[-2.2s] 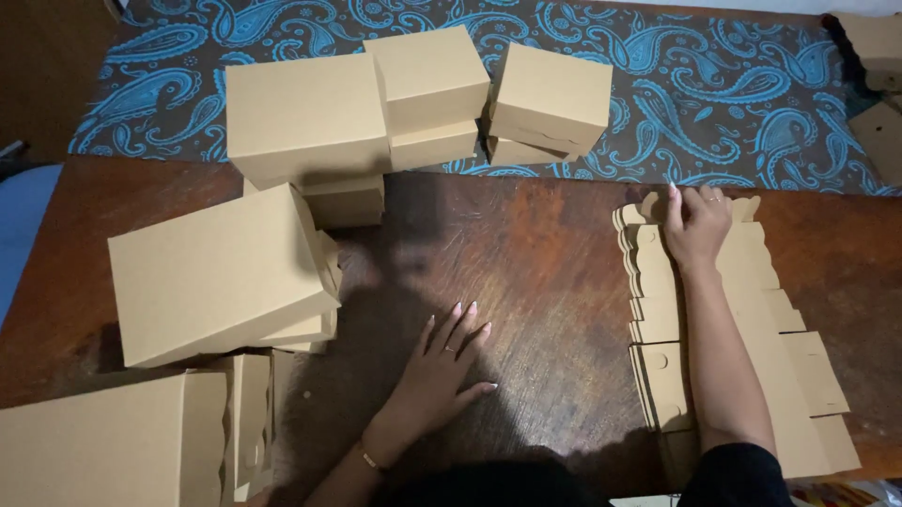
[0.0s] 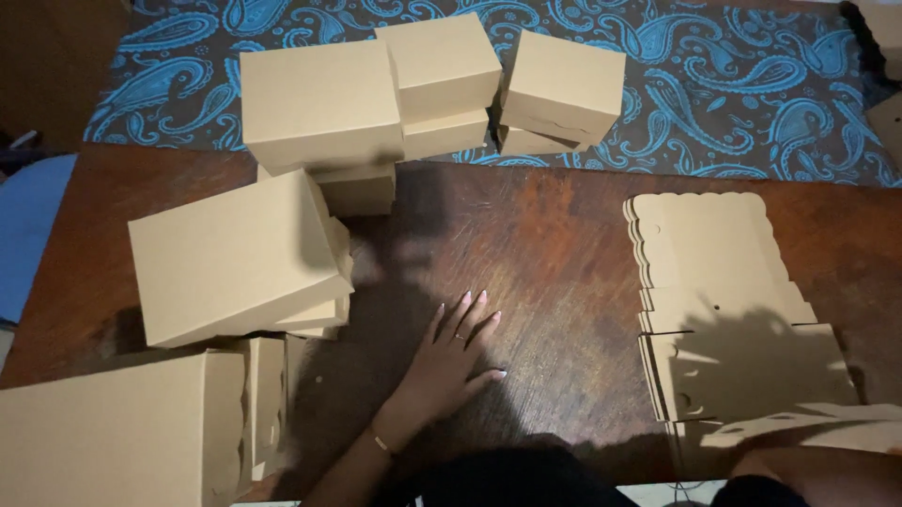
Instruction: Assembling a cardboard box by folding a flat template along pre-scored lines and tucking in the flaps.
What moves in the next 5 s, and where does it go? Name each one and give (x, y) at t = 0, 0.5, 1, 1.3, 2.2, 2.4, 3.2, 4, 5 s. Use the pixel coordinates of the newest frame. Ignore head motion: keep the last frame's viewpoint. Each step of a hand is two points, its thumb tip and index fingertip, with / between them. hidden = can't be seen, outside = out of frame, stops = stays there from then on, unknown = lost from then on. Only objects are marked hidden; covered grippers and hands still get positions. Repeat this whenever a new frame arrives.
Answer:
scalloped cardboard box template: hidden hidden (692, 287) (562, 305) (510, 289) (512, 292) (503, 295) (494, 294) (491, 291)
left hand: (504, 373)/(498, 313) (503, 376)/(499, 316) (436, 309)/(438, 275) (445, 310)/(461, 287) (448, 299)/(438, 258) (465, 337)/(435, 274) (449, 387)/(450, 320) (445, 418)/(406, 349) (493, 413)/(493, 363)

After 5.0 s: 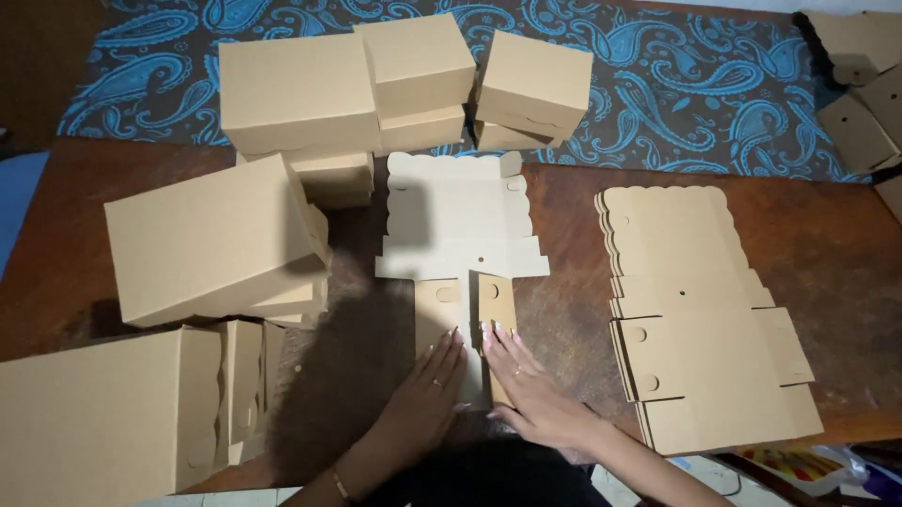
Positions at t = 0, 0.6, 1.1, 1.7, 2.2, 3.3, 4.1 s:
left hand: (467, 401)/(466, 351) (477, 405)/(458, 326) (502, 402)/(483, 313) (505, 398)/(487, 311) (504, 404)/(488, 312) (505, 400)/(471, 304) (385, 300)/(377, 268)
right hand: (490, 405)/(483, 342) (471, 424)/(477, 338) (471, 436)/(479, 339) (468, 428)/(479, 336) (512, 394)/(480, 334) (472, 310)/(474, 263) (470, 323)/(471, 275)

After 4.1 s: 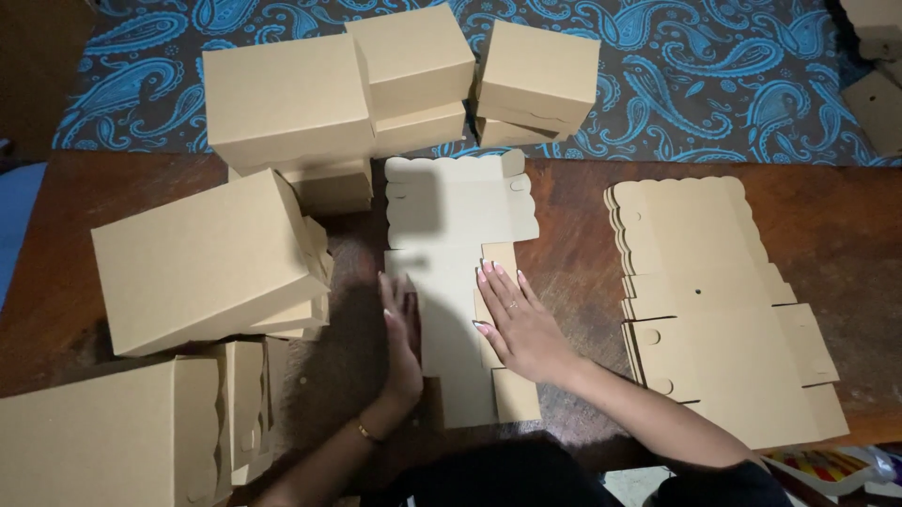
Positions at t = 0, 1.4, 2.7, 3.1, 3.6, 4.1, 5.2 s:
scalloped cardboard box template: (458, 287) (466, 291) (473, 289) (481, 296) (491, 304) (490, 307) (483, 320)
left hand: (389, 313)/(380, 276) (450, 317)/(439, 274) (430, 256)/(383, 224) (415, 282)/(397, 223) (417, 285)/(419, 240) (421, 257)/(427, 246) (452, 288)/(445, 252)
right hand: (478, 330)/(477, 280) (479, 338)/(480, 286) (559, 224)/(548, 216) (534, 252)/(545, 215) (546, 239)/(563, 191) (560, 228)/(592, 185) (479, 248)/(480, 220)

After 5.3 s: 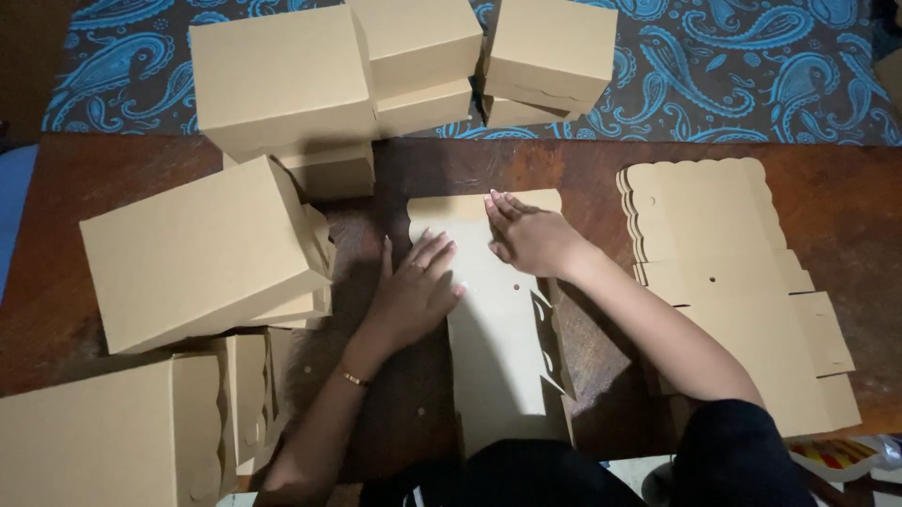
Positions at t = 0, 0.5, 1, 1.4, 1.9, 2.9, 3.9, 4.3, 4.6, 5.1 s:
scalloped cardboard box template: (490, 310) (491, 301) (492, 303) (501, 328) (502, 326) (492, 293) (495, 269) (495, 256) (494, 271) (499, 273)
left hand: (464, 286)/(456, 248) (531, 387)/(523, 318) (526, 393)/(510, 325) (518, 389)/(502, 343) (516, 389)/(506, 333) (520, 357)/(503, 297) (560, 148)/(541, 156) (543, 149)/(549, 135) (541, 155)/(543, 129) (542, 180)/(549, 130)
right hand: (491, 245)/(489, 208) (494, 237)/(491, 191) (514, 195)/(521, 189) (527, 338)/(486, 275) (506, 295)/(483, 263) (579, 234)/(544, 185) (570, 171)/(573, 169) (577, 165)/(585, 160) (572, 154)/(580, 156) (562, 155)/(574, 160)

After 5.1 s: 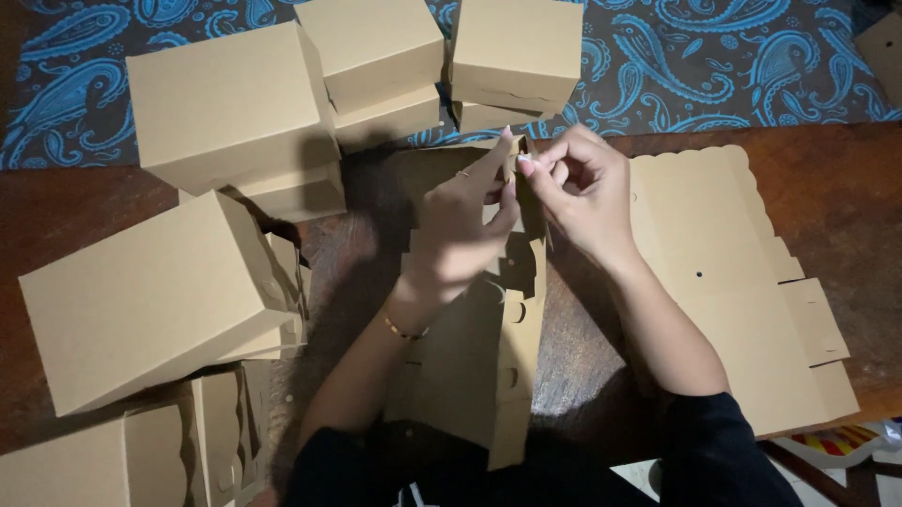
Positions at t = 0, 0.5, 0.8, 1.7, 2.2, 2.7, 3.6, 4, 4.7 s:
scalloped cardboard box template: (468, 289) (461, 283) (455, 276) (462, 271) (480, 244) (521, 241) (522, 277) (525, 282) (526, 289)
left hand: (505, 189)/(507, 137) (508, 161)/(512, 129) (511, 161)/(467, 134) (510, 172)/(513, 163) (555, 224)/(554, 167) (435, 147)/(429, 128) (480, 157)/(467, 164) (501, 165)/(490, 174) (509, 178)/(498, 195)
right hand: (524, 161)/(537, 166) (527, 156)/(530, 166) (535, 152)/(546, 159) (517, 189)/(530, 125) (588, 133)/(588, 96) (633, 97)/(610, 71) (518, 156)/(536, 148) (531, 156)/(515, 182) (530, 176)/(516, 198)

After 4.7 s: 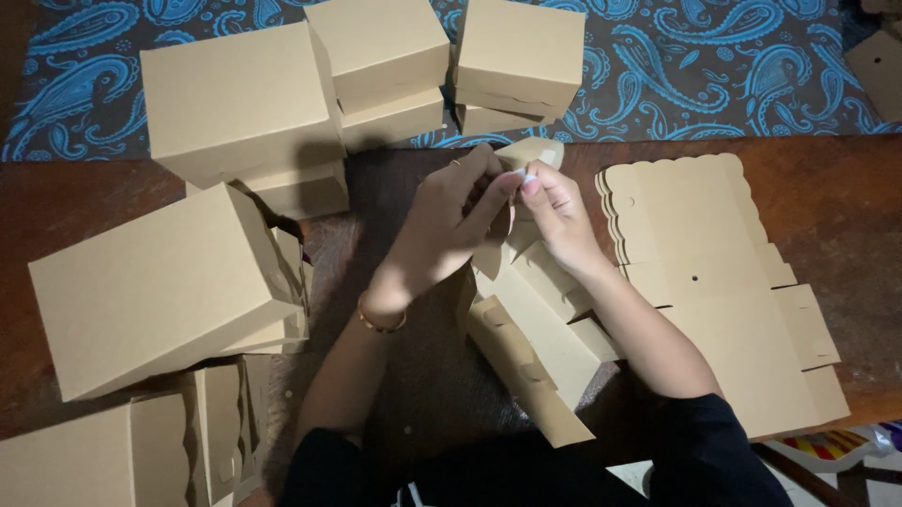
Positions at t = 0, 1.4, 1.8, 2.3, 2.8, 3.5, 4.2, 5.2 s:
scalloped cardboard box template: (528, 286) (519, 269) (481, 234) (479, 214) (471, 236) (477, 255) (478, 212) (446, 178)
left hand: (516, 175)/(503, 192) (483, 164)/(459, 174) (428, 137)/(413, 145) (454, 135)/(425, 135) (477, 172)/(459, 170) (491, 167)/(480, 207) (503, 172)/(496, 157) (515, 183)/(508, 165)
right hand: (534, 176)/(519, 198) (519, 171)/(501, 163) (568, 144)/(583, 128) (549, 228)/(552, 185) (533, 223)/(528, 183) (524, 224)/(518, 173) (561, 157)/(564, 166) (531, 160)/(534, 171)

